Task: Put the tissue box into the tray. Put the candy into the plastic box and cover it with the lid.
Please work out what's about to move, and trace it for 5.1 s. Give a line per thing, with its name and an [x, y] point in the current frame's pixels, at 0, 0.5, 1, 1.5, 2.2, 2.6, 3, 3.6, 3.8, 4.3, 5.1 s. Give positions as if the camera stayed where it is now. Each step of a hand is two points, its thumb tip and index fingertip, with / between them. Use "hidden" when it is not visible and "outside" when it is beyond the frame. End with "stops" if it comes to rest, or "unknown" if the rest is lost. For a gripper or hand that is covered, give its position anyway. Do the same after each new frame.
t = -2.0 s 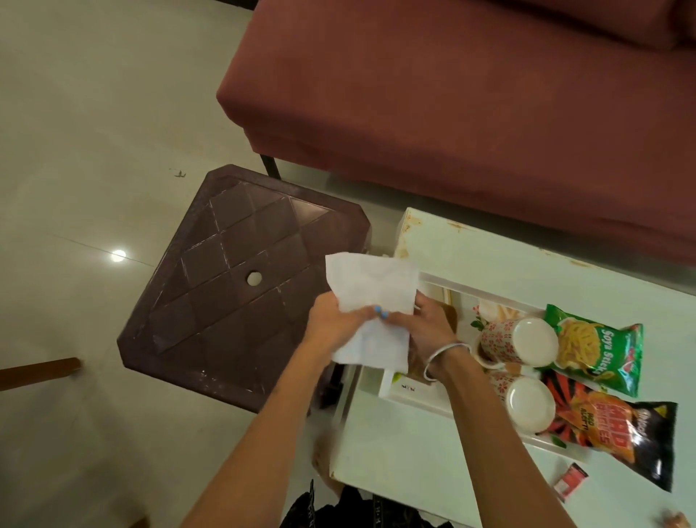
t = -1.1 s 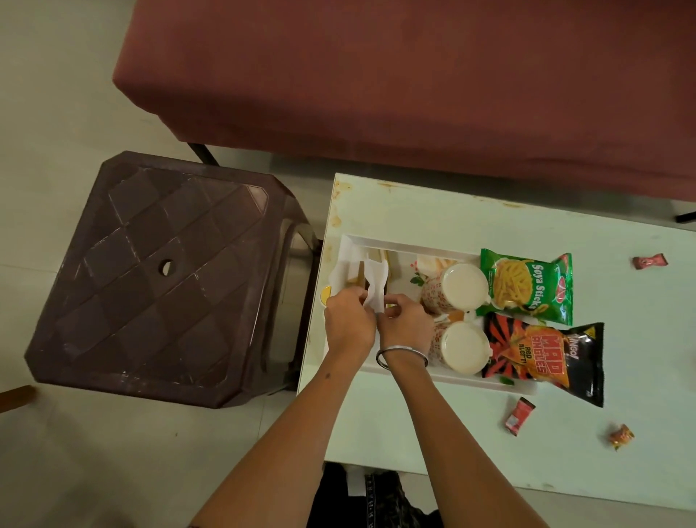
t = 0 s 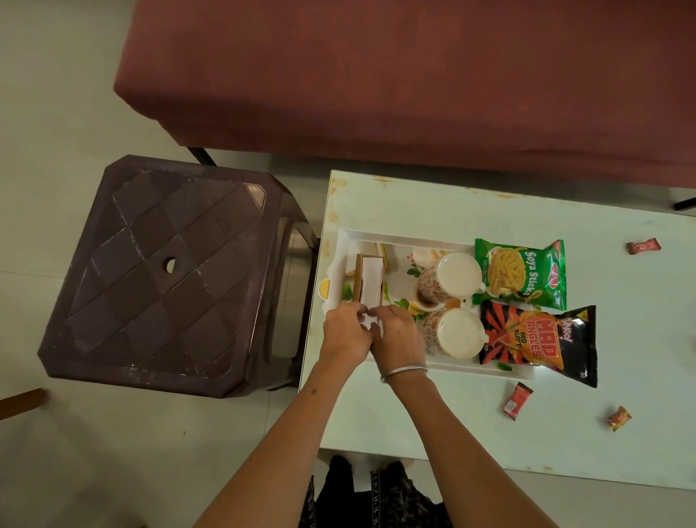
white paper tissues: [371, 292] [373, 300] [373, 300] [373, 300] [373, 302] [406, 302] [495, 317] [524, 322] [515, 318] stops
white serving tray with mugs and snacks: [430, 304] [430, 304] [430, 304] [430, 305] [432, 306] [470, 309] [557, 319] [579, 322] [568, 319] [565, 320] [561, 322]
left hand: [370, 324]/[365, 307] [360, 315]/[360, 306] [312, 303]/[308, 297] [320, 302]/[312, 297] [335, 300]/[324, 292] [362, 298]/[351, 287] [436, 315]/[424, 301] [470, 322]/[472, 312] [468, 318]/[468, 308] [467, 317]/[463, 307] [471, 309]/[452, 298]
right hand: [379, 321]/[372, 307] [518, 310]/[516, 301] [609, 333]/[605, 328] [556, 316]/[541, 324] [560, 321]/[552, 321] [610, 331]/[603, 333] outside outside outside/[685, 336] outside/[685, 339] outside

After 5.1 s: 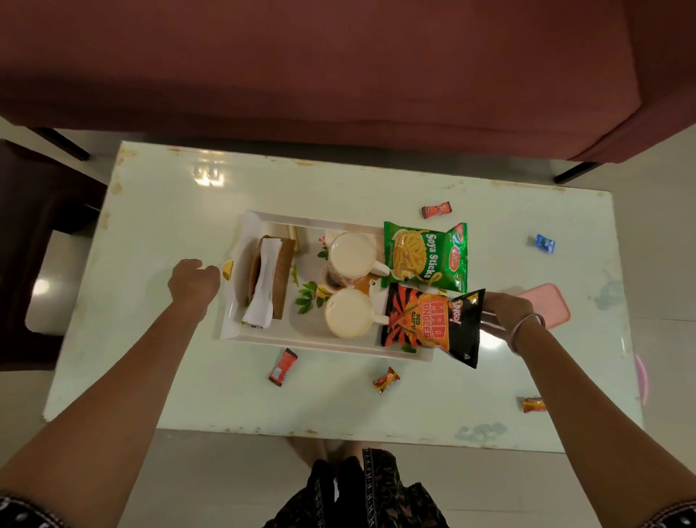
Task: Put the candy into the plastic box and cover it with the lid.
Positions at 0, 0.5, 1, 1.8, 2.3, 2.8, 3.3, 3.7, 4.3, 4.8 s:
clear plastic box: [535, 310] [535, 310] [535, 310] [533, 321] [528, 348] [506, 340] [505, 348] [487, 352] [482, 335] [482, 335]
pink plastic lid: [544, 307] [544, 307] [544, 307] [552, 316] [574, 342] [584, 343] [589, 340] [583, 349] stops
left hand: [207, 273]/[203, 265] [353, 287]/[355, 269] [505, 307]/[496, 290] [522, 343]/[518, 339] [544, 327]/[532, 329] [511, 336]/[512, 340] [507, 347]/[522, 359] [489, 361]/[501, 374] [469, 394]/[474, 399] [415, 408]/[412, 404]
right hand: [486, 301]/[477, 297] [531, 301]/[530, 296] [537, 323]/[541, 308] [521, 329]/[528, 313] [559, 351]/[568, 333] [573, 346]/[580, 329] [561, 342]/[566, 340] [528, 366]/[528, 356] [535, 383]/[540, 374] [517, 410]/[505, 402]

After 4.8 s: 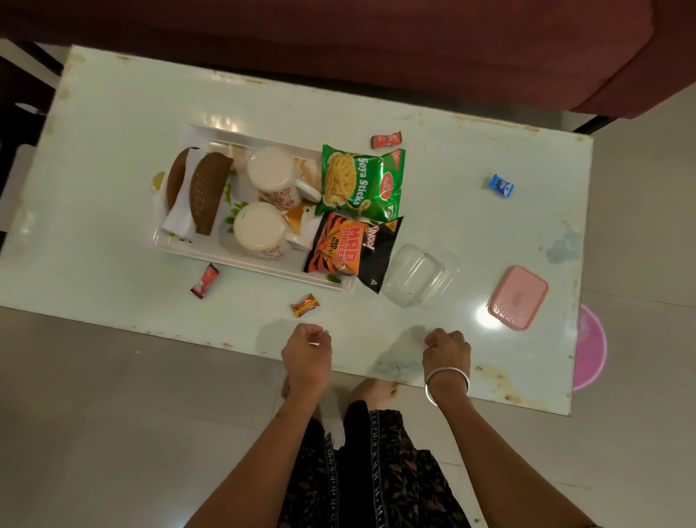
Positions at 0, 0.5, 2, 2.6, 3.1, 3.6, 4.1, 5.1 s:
red candy with dark ends: [206, 281] [206, 281] [345, 339] [420, 275] [423, 277] stops
orange-gold candy: [304, 305] hidden [353, 363] [425, 288] [423, 294] stops
orange-gold candy: hidden hidden [390, 326] [427, 268] stops
blue candy: [500, 186] [500, 186] [500, 186] [500, 186] [500, 186] [488, 194] [488, 252] [431, 287]
left hand: [322, 331]/[322, 329] [291, 326]/[303, 311] [361, 345]/[356, 339] [428, 269]/[428, 273] [436, 287]/[439, 268] [431, 295]/[430, 262] [428, 303]/[425, 271] [438, 301]/[420, 264]
right hand: [434, 350]/[427, 343] [376, 356]/[364, 350] [399, 325]/[394, 315] [466, 278]/[454, 266] [481, 240]/[488, 206] [474, 223]/[480, 200] [485, 252]/[490, 243] [446, 227]/[444, 220]

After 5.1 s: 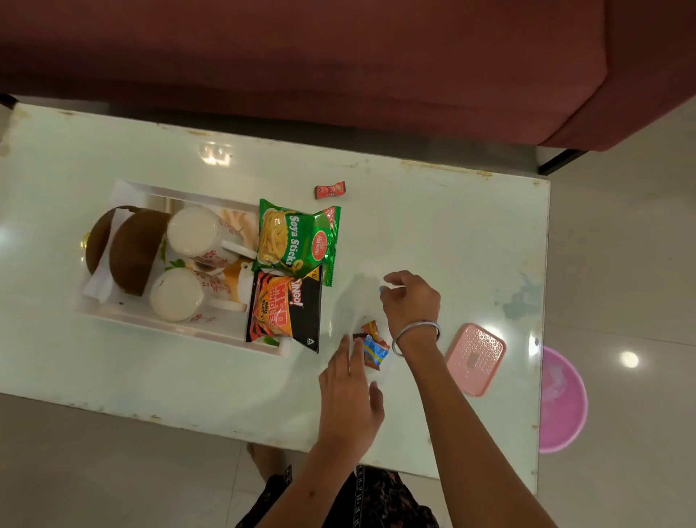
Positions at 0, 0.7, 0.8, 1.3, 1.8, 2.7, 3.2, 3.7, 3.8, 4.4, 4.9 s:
clear plastic box: [367, 342] [367, 342] [367, 342] [367, 342] [367, 342] [367, 342] [367, 342] [362, 347] [362, 347] [364, 366] [363, 367]
pink plastic lid: [474, 359] [474, 359] [474, 359] [474, 359] [474, 359] [486, 357] [426, 350] [369, 342] [367, 341] [366, 365] [363, 366]
red candy: [329, 191] [329, 191] [324, 188] [358, 234] [372, 333] [372, 323] [372, 323] hidden hidden hidden hidden
left hand: [375, 372]/[356, 330] [379, 416]/[364, 366] [381, 416]/[365, 365] [369, 363]/[351, 325] [355, 371]/[345, 332] [350, 374]/[342, 339] [343, 374]/[344, 344] [335, 375]/[339, 348] [337, 375]/[340, 348] [362, 397]/[345, 335] [358, 404]/[335, 328]
right hand: [385, 287]/[385, 278] [342, 230]/[325, 186] [341, 223]/[325, 185] [365, 236]/[362, 231] [374, 334]/[374, 328] [449, 351]/[492, 352] [413, 336]/[443, 330] [343, 342]/[388, 323] [341, 341]/[384, 322] [375, 386]/[388, 323] [371, 401]/[377, 327]

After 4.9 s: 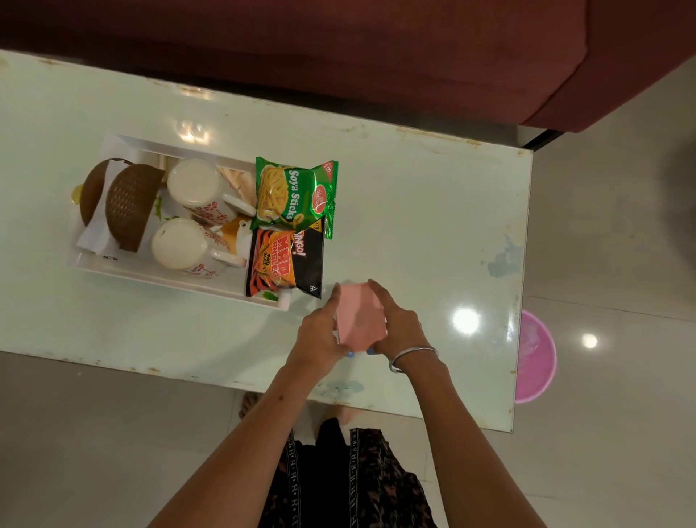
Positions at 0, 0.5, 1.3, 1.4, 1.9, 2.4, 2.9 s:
clear plastic box: [360, 318] [359, 319] [360, 318] [360, 317] [363, 304] [349, 254] [348, 255]
pink plastic lid: [361, 316] [360, 316] [361, 316] [361, 315] [364, 301] [351, 251] [351, 253]
left hand: [357, 351]/[334, 282] [354, 349]/[333, 282] [361, 351]/[326, 286] [361, 350]/[320, 299] [332, 331]/[331, 307] [299, 343]/[306, 322] [286, 347]/[295, 327]
right hand: [368, 347]/[374, 280] [370, 350]/[372, 282] [369, 347]/[383, 279] [371, 344]/[395, 291] [382, 323]/[381, 316] [366, 273]/[368, 268] [367, 273]/[369, 266]

